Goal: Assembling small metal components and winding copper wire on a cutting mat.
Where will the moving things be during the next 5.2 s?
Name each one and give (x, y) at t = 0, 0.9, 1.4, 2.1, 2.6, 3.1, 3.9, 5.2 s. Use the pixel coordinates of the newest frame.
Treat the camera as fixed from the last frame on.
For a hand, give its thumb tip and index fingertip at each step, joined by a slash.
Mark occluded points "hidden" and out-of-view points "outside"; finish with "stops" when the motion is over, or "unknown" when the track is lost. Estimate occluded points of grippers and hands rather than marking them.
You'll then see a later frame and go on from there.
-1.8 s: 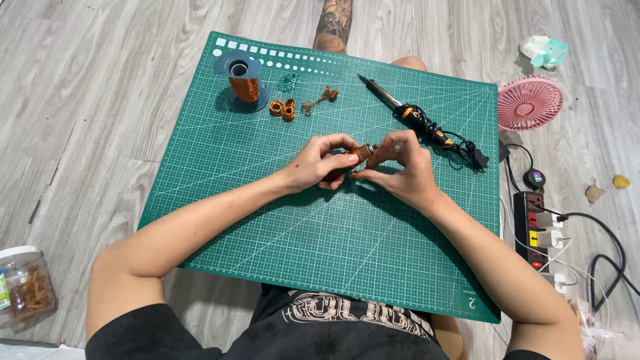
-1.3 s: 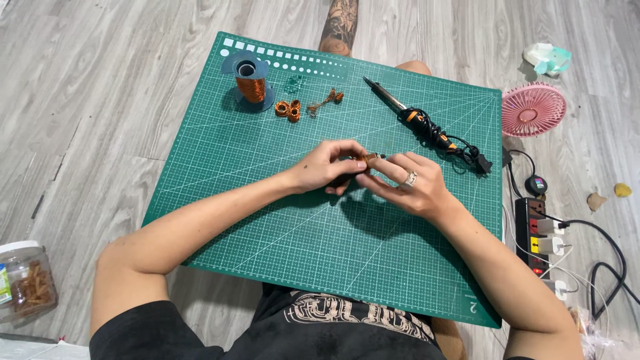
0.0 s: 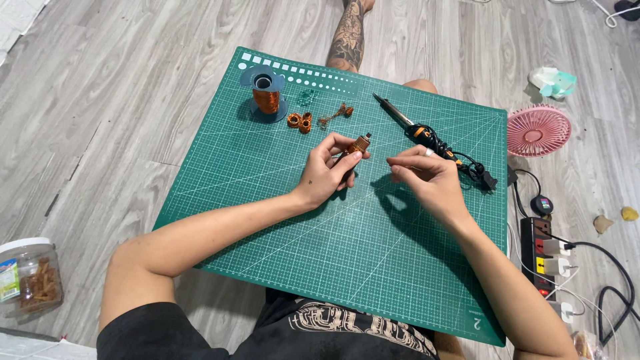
brown cylindrical tool wound with copper wire: (351, 154) (341, 145) (335, 139) (282, 84) (239, 55) (223, 40) (339, 144) (356, 166)
left hand: (356, 154)/(357, 147) (345, 144)/(344, 140) (338, 137)/(337, 132) (286, 82)/(282, 77) (239, 52)/(236, 51) (224, 37)/(221, 39) (350, 150)/(344, 135) (360, 178)/(364, 153)
right hand: (395, 169)/(389, 161) (404, 161)/(399, 152) (402, 168)/(394, 160) (404, 168)/(394, 156) (413, 181)/(403, 187) (403, 224)/(390, 233) (422, 177)/(413, 145) (384, 186)/(376, 181)

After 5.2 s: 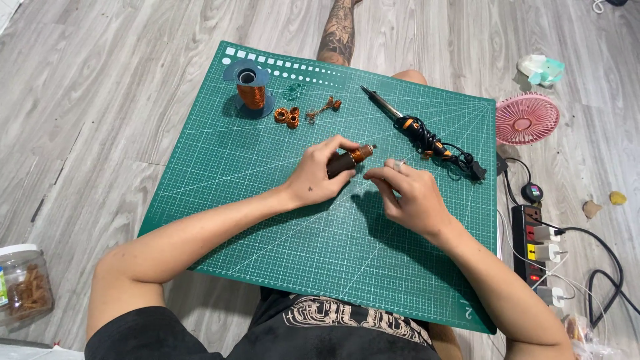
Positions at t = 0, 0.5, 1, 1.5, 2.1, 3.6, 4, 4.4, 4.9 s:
brown cylindrical tool wound with copper wire: (349, 160) (359, 172) (361, 179) (362, 169) (360, 172) (365, 181) (365, 178) (356, 159) (360, 167)
small copper wire bundle: hidden (402, 145) (390, 138) (377, 148) (372, 152) hidden hidden hidden hidden
left hand: (353, 172)/(356, 147) (358, 183)/(369, 163) (357, 188)/(373, 170) (359, 181)/(371, 159) (352, 180)/(368, 157) (355, 183)/(374, 166) (362, 186)/(373, 162) (355, 169)/(360, 142) (350, 175)/(365, 150)
right hand: (377, 179)/(369, 174) (387, 164)/(374, 156) (386, 160)/(371, 158) (389, 168)/(379, 159) (379, 170)/(373, 164) (384, 165)/(381, 157) (383, 163)/(381, 160) (378, 166)/(372, 168) (381, 175)/(373, 172)

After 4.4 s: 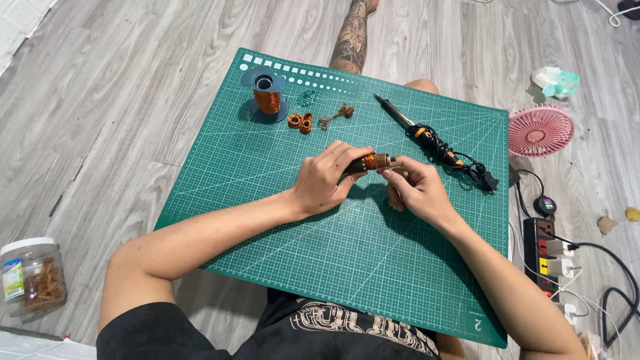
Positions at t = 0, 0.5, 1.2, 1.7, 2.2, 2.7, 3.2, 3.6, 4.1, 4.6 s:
brown cylindrical tool wound with copper wire: (365, 163) (369, 171) (366, 162) (368, 169) (364, 180) (358, 169) (356, 163) (365, 183) (372, 183) (358, 153)
left hand: (364, 173)/(370, 147) (359, 180)/(375, 155) (365, 175)/(373, 149) (360, 178)/(375, 156) (369, 187)/(370, 167) (370, 178)/(362, 163) (368, 171)/(358, 158) (372, 192)/(368, 174) (369, 192)/(380, 173) (364, 165)/(363, 142)
right hand: (387, 171)/(380, 173) (389, 180)/(382, 177) (383, 183)/(379, 176) (384, 190)/(384, 186) (381, 185)/(374, 187) (393, 174)/(382, 182) (387, 192)/(376, 197) (391, 179)/(381, 184) (401, 165)/(387, 166) (383, 186)/(372, 180)

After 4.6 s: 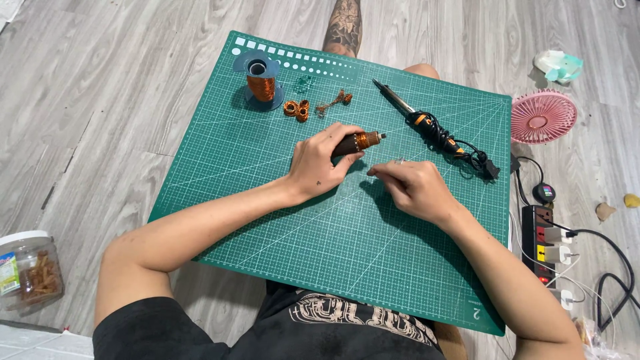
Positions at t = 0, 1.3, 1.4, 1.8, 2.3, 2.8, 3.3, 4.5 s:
brown cylindrical tool wound with copper wire: (356, 143) (377, 186) (377, 187) (379, 185) (378, 186) (379, 185) (376, 185) (363, 142)
left hand: (362, 155)/(361, 131) (366, 187)/(380, 176) (365, 190)/(380, 176) (366, 191)/(383, 177) (366, 192)/(382, 177) (367, 195)/(381, 178) (370, 192)/(384, 173) (361, 146)/(370, 150)
right hand: (381, 177)/(371, 171) (389, 169)/(381, 159) (387, 168)/(383, 164) (388, 172)/(378, 169) (395, 177)/(383, 173) (393, 177)/(381, 171) (391, 179)/(384, 166) (384, 158)/(384, 142)

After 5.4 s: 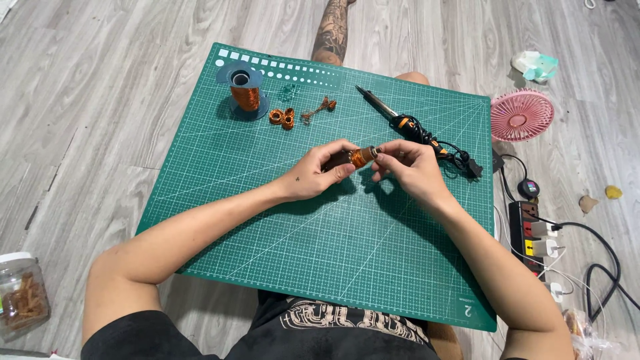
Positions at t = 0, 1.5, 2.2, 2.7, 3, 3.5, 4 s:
brown cylindrical tool wound with copper wire: (352, 158) (327, 140) (326, 139) (324, 138) (325, 141) stops
left hand: (353, 169)/(363, 160) (353, 158)/(347, 147) (352, 158)/(345, 148) (352, 162)/(340, 142) (352, 163)/(344, 148) (351, 164)/(346, 152) (355, 166)/(353, 146)
right hand: (380, 156)/(373, 153) (368, 169)/(364, 169) (385, 153)/(381, 156) (373, 162)/(373, 158) (369, 169)/(367, 166) (384, 153)/(380, 156) (372, 164)/(369, 157)

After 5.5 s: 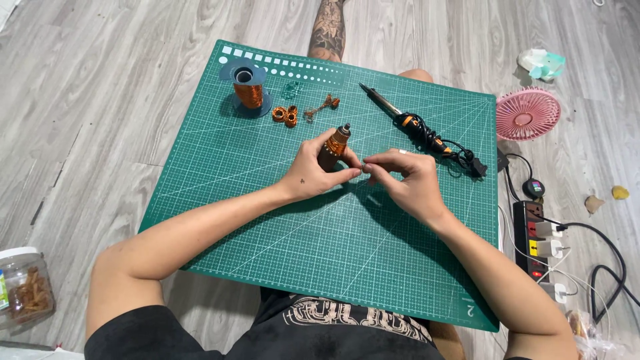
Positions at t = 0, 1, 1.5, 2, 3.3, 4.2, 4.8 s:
brown cylindrical tool wound with copper wire: (334, 148) (326, 137) (329, 142) (333, 146) (327, 139) (335, 151) (334, 144)
small copper wire bundle: hidden hidden (370, 163) (362, 172) (350, 167) (356, 173) (357, 177)
left hand: (358, 174)/(355, 152) (349, 156)/(342, 142) (355, 163)/(349, 145) (357, 166)/(352, 151) (352, 156)/(342, 147) (355, 164)/(348, 155) (354, 160)/(351, 149)
right hand: (370, 168)/(365, 161) (381, 163)/(379, 162) (379, 161)/(375, 158) (373, 168)/(368, 164) (370, 167)/(369, 161) (366, 175)/(364, 168) (369, 176)/(365, 172)

